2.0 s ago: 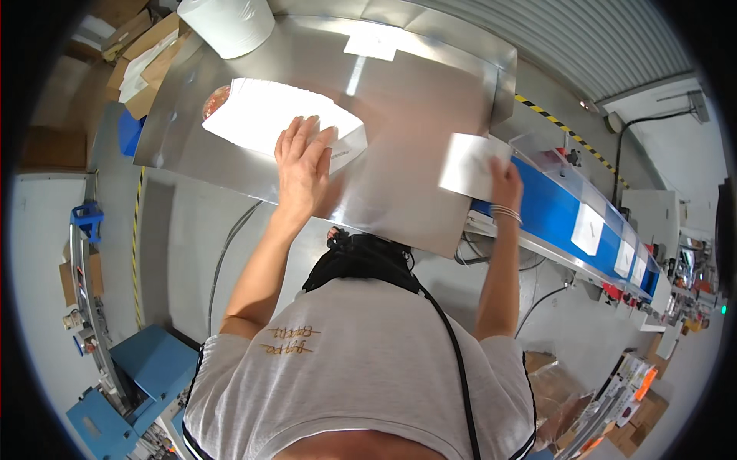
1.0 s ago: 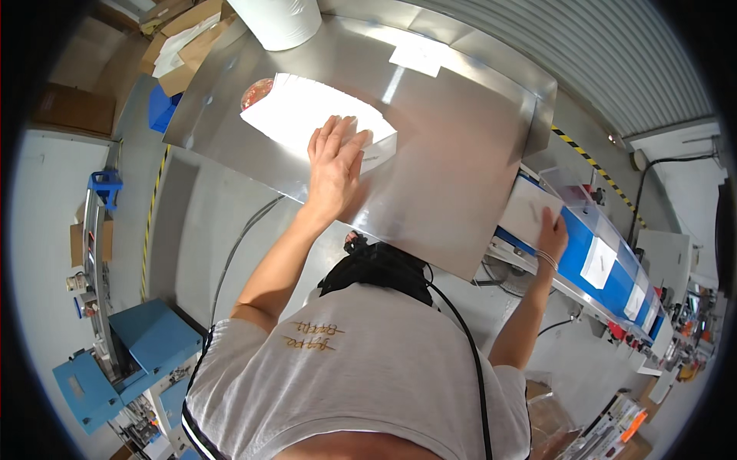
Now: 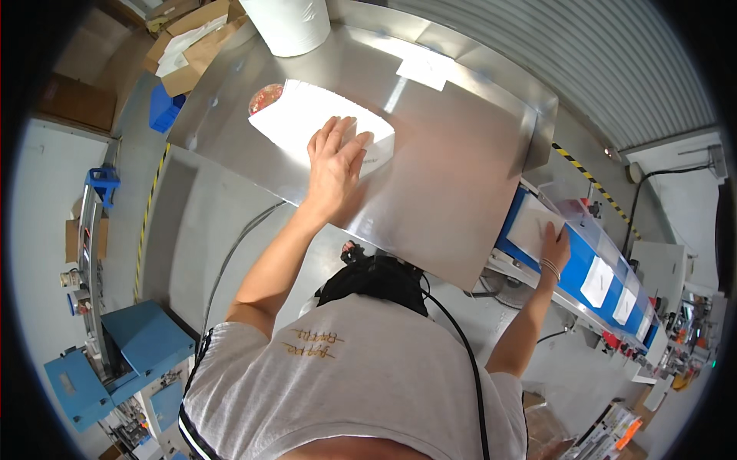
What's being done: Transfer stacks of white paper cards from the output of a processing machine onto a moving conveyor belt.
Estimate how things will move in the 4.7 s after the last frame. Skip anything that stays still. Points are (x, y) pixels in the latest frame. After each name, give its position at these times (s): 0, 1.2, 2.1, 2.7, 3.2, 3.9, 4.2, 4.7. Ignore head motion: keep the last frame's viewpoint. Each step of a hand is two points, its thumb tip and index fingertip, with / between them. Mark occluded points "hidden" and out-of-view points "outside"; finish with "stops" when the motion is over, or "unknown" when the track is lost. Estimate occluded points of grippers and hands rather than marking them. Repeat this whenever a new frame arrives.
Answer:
white card stack: (534, 227) (624, 302) (624, 302) hidden hidden hidden hidden hidden
white card stack: hidden (551, 229) (628, 303) (628, 303) (628, 303) hidden hidden hidden
white card stack: hidden hidden (530, 227) (636, 313) stops
white card stack: hidden hidden hidden (405, 153) (553, 237) (605, 273) stops
white card stack: hidden hidden hidden hidden hidden (494, 195) (561, 242) (561, 242)
left hand: (357, 154)/(368, 134) (342, 150)/(356, 135) (338, 147)/(348, 130) (336, 144)/(338, 116) (329, 142)/(342, 128) (316, 134)/(325, 114) (322, 139)/(335, 124) (314, 130)/(314, 105)
right hand: (546, 221)/(557, 225) (548, 213)/(567, 216) (545, 220)/(555, 224) (406, 156)/(408, 145) (531, 201)/(553, 200) (508, 192)/(507, 192) (519, 194)/(537, 187) (402, 150)/(406, 140)

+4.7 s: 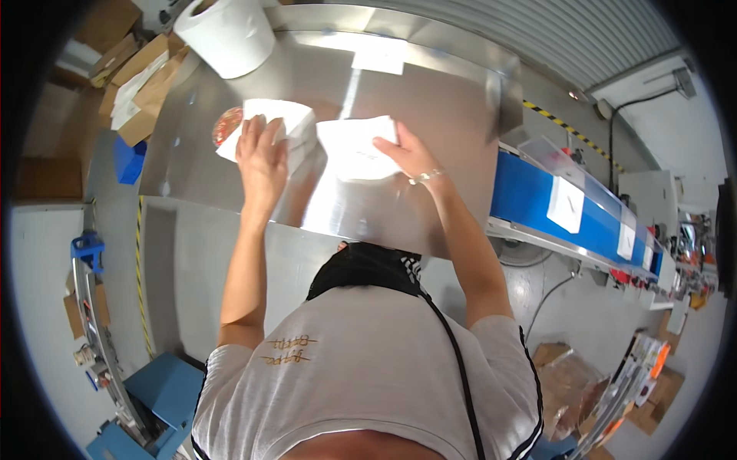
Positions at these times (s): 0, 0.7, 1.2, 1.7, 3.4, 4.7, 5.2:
white card stack: (359, 147) (543, 197) (543, 197) (543, 197) (543, 197) hidden hidden
white card stack: hidden (279, 142) (397, 152) (551, 200) (635, 245) (635, 245) hidden
white card stack: hidden hidden hidden hidden (420, 191) (655, 266) (655, 266)
white card stack: hidden hidden hidden hidden hidden (456, 192) (553, 202)
white card stack: hidden hidden (266, 120) (436, 181) (461, 174) (459, 168) (481, 194)
left hand: (285, 144)/(279, 119) (288, 150)/(297, 134) (270, 145)/(245, 112) (405, 198)/(393, 169) (425, 204)/(440, 187) (425, 193)/(417, 166) (429, 194)/(439, 179)
right hand: (378, 143)/(379, 132) (388, 144)/(390, 117) (404, 140)/(404, 136) (561, 193)/(562, 194) (493, 198)/(499, 172) (446, 190)/(445, 165) (560, 195)/(576, 192)

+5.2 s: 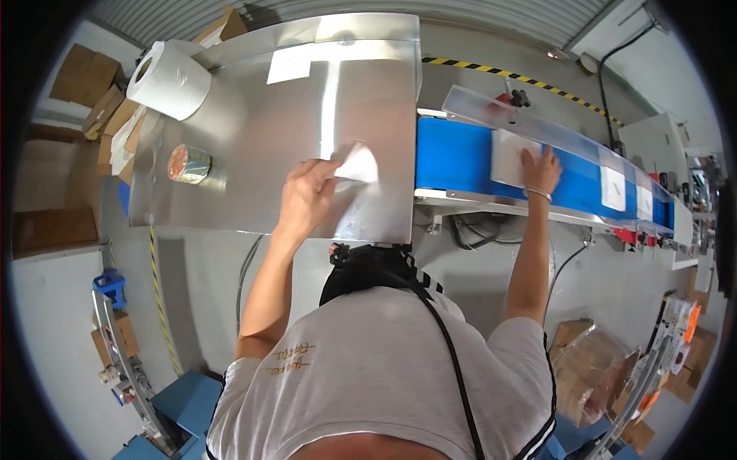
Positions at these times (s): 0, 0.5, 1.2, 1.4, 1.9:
white card stack: (515, 159) (586, 180) stops
white card stack: (357, 164) (384, 184) (549, 164) (598, 199) (598, 199)
left hand: (330, 179)/(335, 162) (357, 187)/(363, 170) (382, 190)/(383, 180) (380, 186)/(381, 182) (392, 190)/(395, 187)
right hand: (519, 149)/(539, 142) (390, 186)/(391, 170) (529, 147)/(538, 144) (557, 188)/(572, 187) (393, 295)/(393, 301)

